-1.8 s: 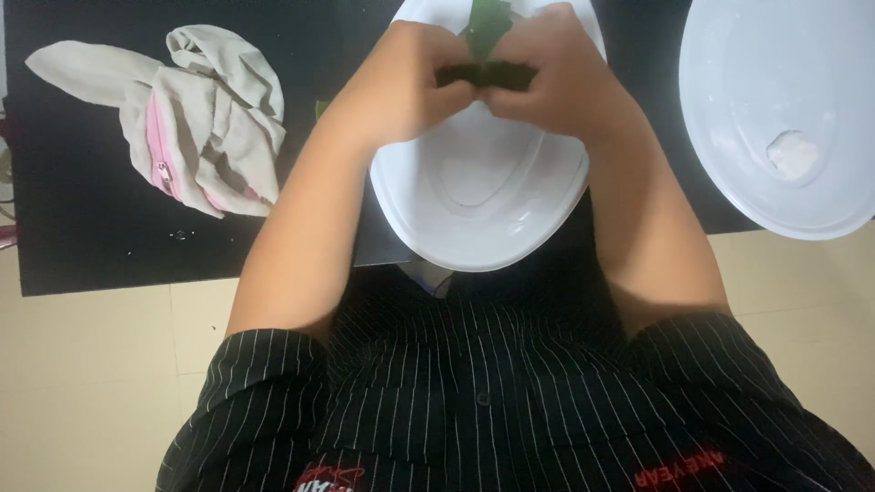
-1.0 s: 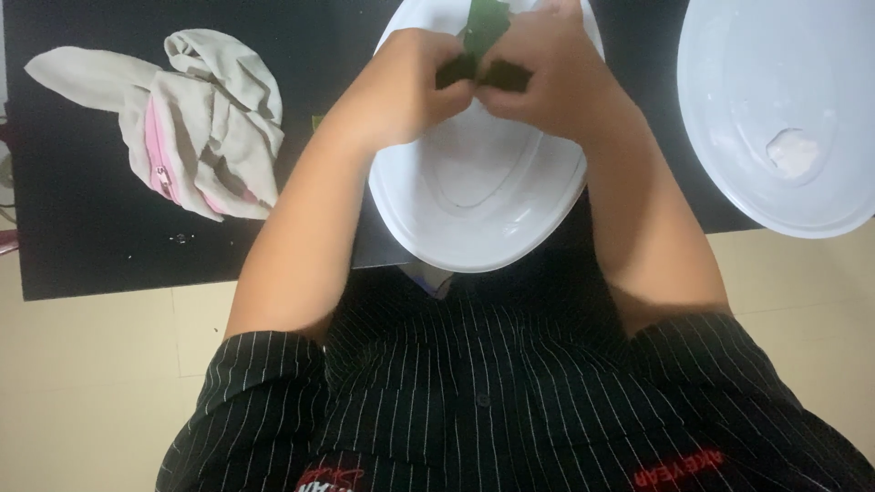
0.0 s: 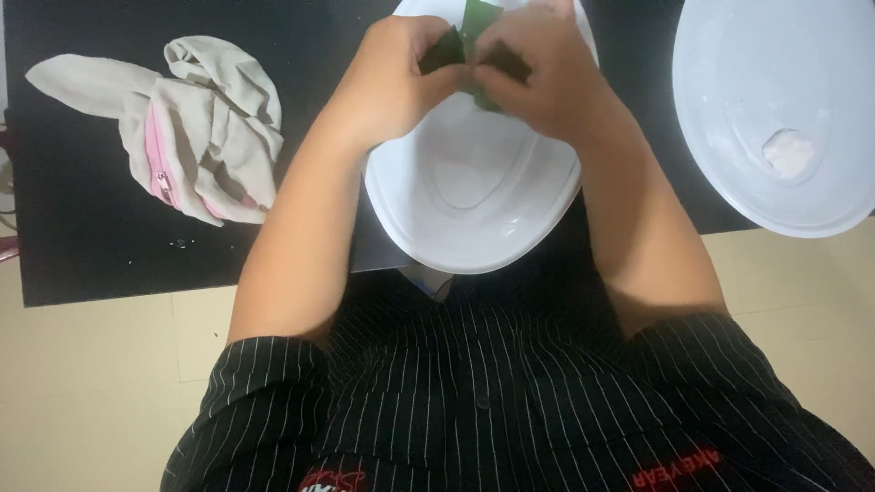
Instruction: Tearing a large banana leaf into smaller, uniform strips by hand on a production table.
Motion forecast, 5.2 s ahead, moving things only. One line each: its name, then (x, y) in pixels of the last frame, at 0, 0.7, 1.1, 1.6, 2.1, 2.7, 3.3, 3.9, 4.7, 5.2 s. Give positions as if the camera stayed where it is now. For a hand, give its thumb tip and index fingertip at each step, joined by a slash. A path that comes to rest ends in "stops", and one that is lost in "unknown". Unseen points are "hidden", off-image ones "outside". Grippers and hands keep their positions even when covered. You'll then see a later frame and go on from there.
green banana leaf piece: (462, 52) (484, 72) (477, 28) (466, 67) (479, 76) stops
left hand: (469, 74)/(433, 81) outside/(435, 0) outside/(445, 2) outside/(406, 20) (458, 70)/(461, 86) (459, 75)/(450, 85) (454, 68)/(467, 78) (464, 75)/(467, 84) (466, 72)/(462, 83) (468, 63)/(442, 84)
right hand: (484, 64)/(484, 64) outside/(505, 18) (511, 17)/(510, 19) (500, 28)/(504, 50) (492, 73)/(476, 35) (487, 59)/(493, 66) (488, 47)/(492, 62) (480, 60)/(489, 70) (482, 66)/(494, 73) (489, 62)/(505, 74)

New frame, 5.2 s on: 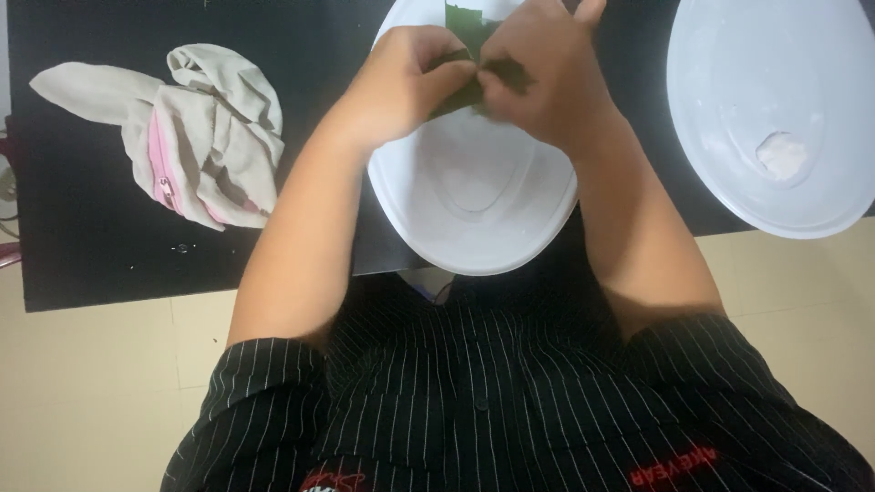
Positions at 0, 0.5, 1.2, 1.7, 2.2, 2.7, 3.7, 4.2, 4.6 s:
green banana leaf piece: (473, 78) (472, 78) (471, 77) (469, 70) (467, 84) (466, 68) (424, 26) (443, 35) (479, 44)
left hand: (465, 71)/(441, 91) (465, 92)/(468, 95) (460, 95)/(441, 103) (460, 90)/(435, 100) (446, 100)/(432, 103) (460, 81)/(446, 93) (443, 25)/(441, 42) (442, 4)/(452, 26) (458, 16)/(457, 10)
right hand: (487, 69)/(502, 81) (477, 82)/(489, 91) (470, 85)/(476, 86) (482, 67)/(481, 77) (476, 84)/(497, 100) (481, 73)/(478, 78) (505, 24)/(512, 32) (523, 3)/(562, 37) (499, 46)/(510, 44)

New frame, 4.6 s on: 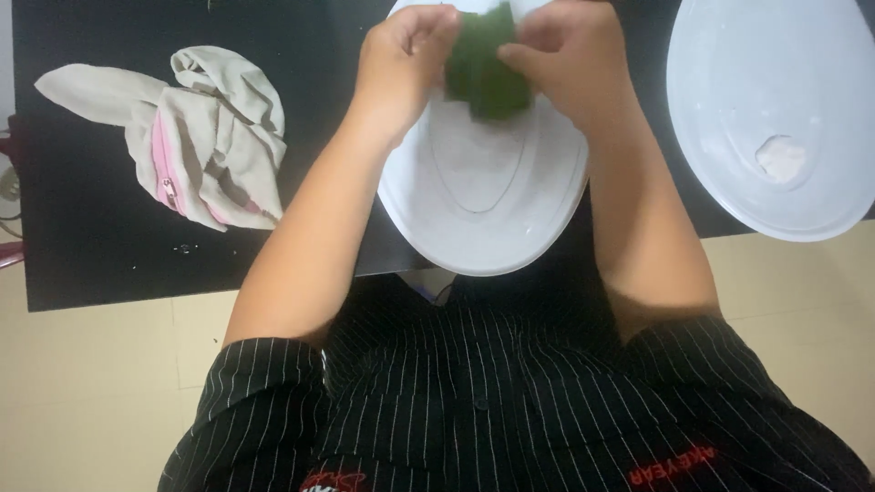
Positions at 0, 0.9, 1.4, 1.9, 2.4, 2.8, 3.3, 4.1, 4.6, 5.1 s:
stack of banana leaf strips: (492, 82) (492, 77) (481, 44) (478, 37) (477, 42) (478, 42) (476, 32) (477, 36) (469, 38) (479, 47)
left hand: (460, 21)/(459, 15) (477, 92)/(481, 72) (450, 64)/(463, 16) (480, 51)/(485, 44) (456, 51)/(469, 26) (461, 52)/(476, 22) (465, 41)/(470, 27) (449, 69)/(471, 32) (451, 54)/(456, 17) (459, 53)/(476, 24)
right hand: (501, 51)/(512, 49) (479, 97)/(500, 40) (508, 39)/(511, 34) (485, 47)/(494, 39) (501, 28)/(512, 27) (496, 42)/(499, 47) (492, 40)/(498, 32) (506, 40)/(500, 10) (506, 29)/(494, 24) (499, 38)/(496, 45)

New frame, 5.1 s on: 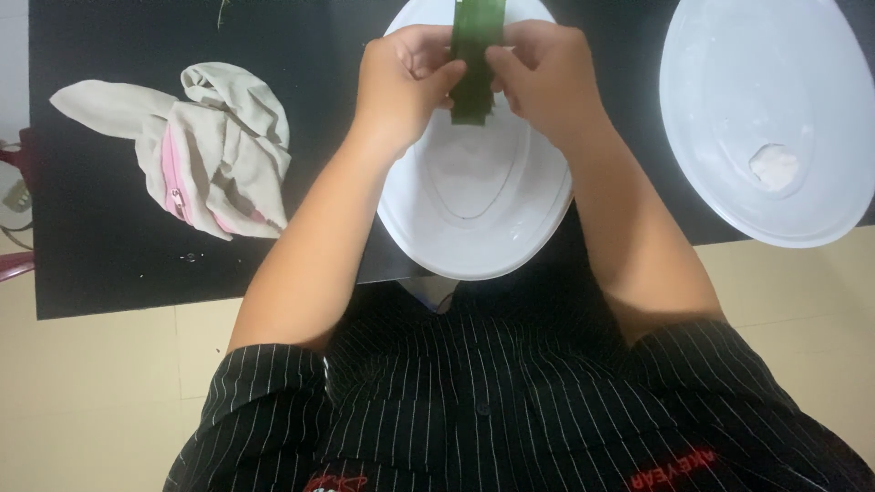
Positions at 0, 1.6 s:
left hand: (457, 65)/(472, 38) outside
right hand: (495, 51)/(492, 57) outside

